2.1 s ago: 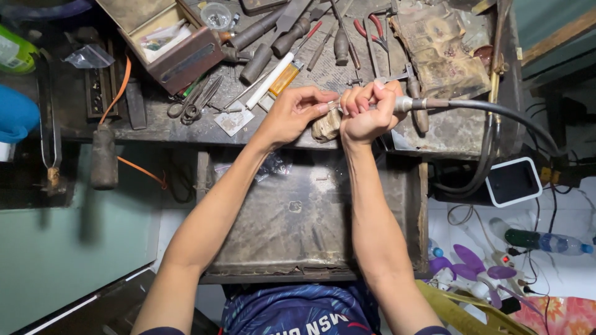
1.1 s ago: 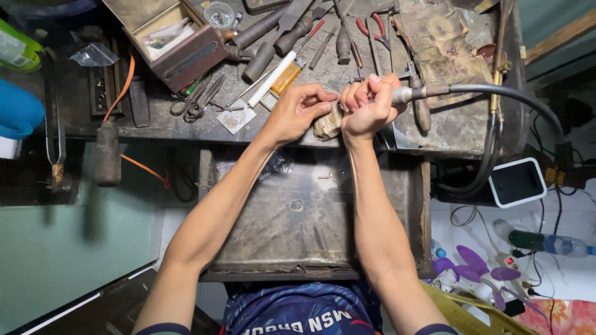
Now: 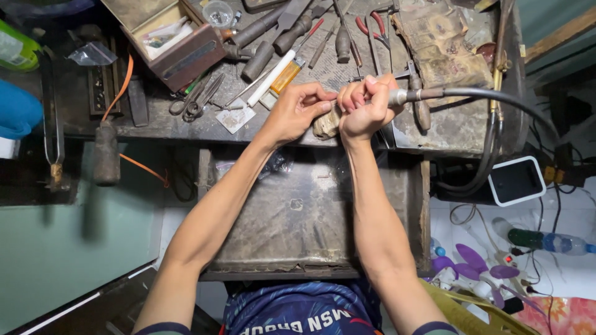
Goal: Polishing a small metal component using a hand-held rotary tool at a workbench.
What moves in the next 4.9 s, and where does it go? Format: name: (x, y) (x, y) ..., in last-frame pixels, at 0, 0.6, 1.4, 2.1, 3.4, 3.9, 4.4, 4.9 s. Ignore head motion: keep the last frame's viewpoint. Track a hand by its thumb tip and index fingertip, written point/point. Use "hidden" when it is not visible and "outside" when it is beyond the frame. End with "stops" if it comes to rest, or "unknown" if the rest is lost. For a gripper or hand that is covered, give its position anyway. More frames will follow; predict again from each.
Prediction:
small silver ring: (334, 103) (334, 101) (334, 102) (333, 103) (330, 99) (320, 95) stops
left hand: (333, 105)/(331, 98) (331, 103)/(331, 96) (330, 105)/(332, 97) (330, 104)/(331, 99) (328, 103)/(334, 83) (322, 104)/(319, 76) (326, 103)/(321, 80) (327, 104)/(325, 87)
right hand: (370, 75)/(370, 96) (376, 78)/(378, 99) (370, 74)/(370, 96) (366, 74)/(368, 96) (390, 77)/(381, 103) (387, 75)/(383, 94) stops

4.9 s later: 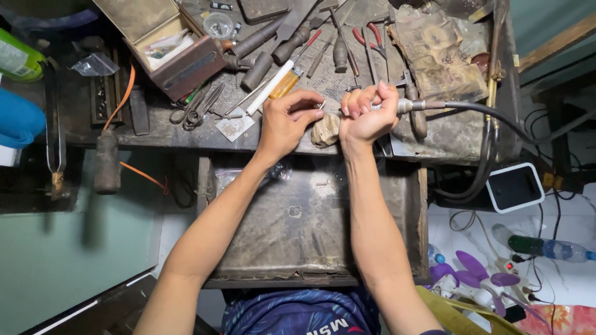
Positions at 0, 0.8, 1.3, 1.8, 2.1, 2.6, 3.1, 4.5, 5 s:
left hand: (325, 113)/(323, 96) (328, 122)/(320, 101) (327, 120)/(322, 98) (328, 117)/(329, 100) (325, 112)/(330, 99) (327, 113)/(328, 105) (328, 113)/(327, 110) stops
right hand: (381, 83)/(379, 101) (383, 84)/(380, 102) (383, 83)/(381, 102) (380, 84)/(378, 103) (377, 85)/(378, 104) (372, 83)/(375, 104) (367, 81)/(370, 102) stops

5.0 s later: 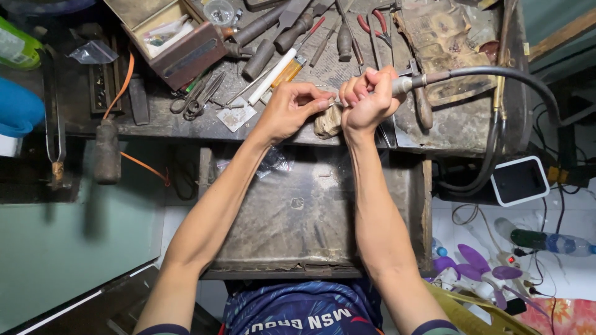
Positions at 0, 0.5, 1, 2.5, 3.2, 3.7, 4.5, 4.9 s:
rotary tool handpiece with flexible shaft: (396, 87) (397, 86) (396, 87) (401, 97) (402, 98) (402, 100) (404, 100) (416, 99)
small silver ring: (332, 101) (332, 102) (332, 101) (333, 101) (334, 100) (325, 99) (313, 96) (312, 96)
white wax stick: (272, 76) (272, 76) (272, 76) (272, 76) (272, 76) (272, 76) (313, 62) (346, 75)
left hand: (331, 104)/(330, 99) (331, 104)/(330, 99) (331, 103)/(330, 99) (332, 101)/(330, 96) (331, 102)/(331, 94) (321, 100)/(320, 92) (295, 61)/(290, 57) (322, 82)/(330, 57)
right hand: (369, 68)/(374, 89) (369, 68)/(374, 89) (368, 69)/(373, 89) (379, 77)/(383, 95) (381, 76)/(382, 96) (384, 77)/(383, 95) (388, 79)/(381, 101) (404, 77)/(388, 99)

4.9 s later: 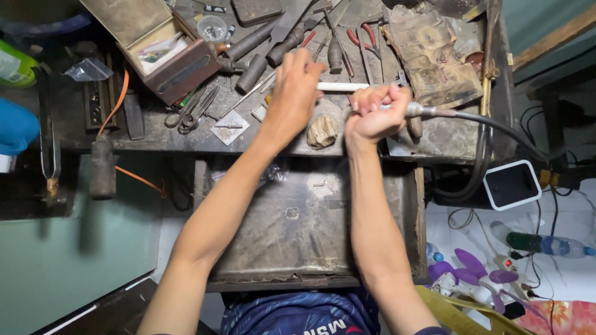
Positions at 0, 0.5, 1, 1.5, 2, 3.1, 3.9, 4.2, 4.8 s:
rotary tool handpiece with flexible shaft: (405, 109) (413, 82) (395, 102) (393, 103) (391, 102) (388, 95) (387, 94) (388, 94) (391, 101)
small silver ring: (305, 107) (305, 107) (319, 109) (322, 112) stops
left hand: (314, 93)/(321, 68) (304, 110)/(300, 103) (321, 115)/(319, 96) (319, 116)/(325, 103) stops
right hand: (393, 88)/(379, 109) (396, 63)/(398, 77) (381, 81)/(379, 99) (374, 84)/(376, 102) (368, 84)/(374, 103) (360, 79)/(366, 100) (360, 79)/(366, 99) (360, 80)/(366, 99) (368, 85)/(372, 103)

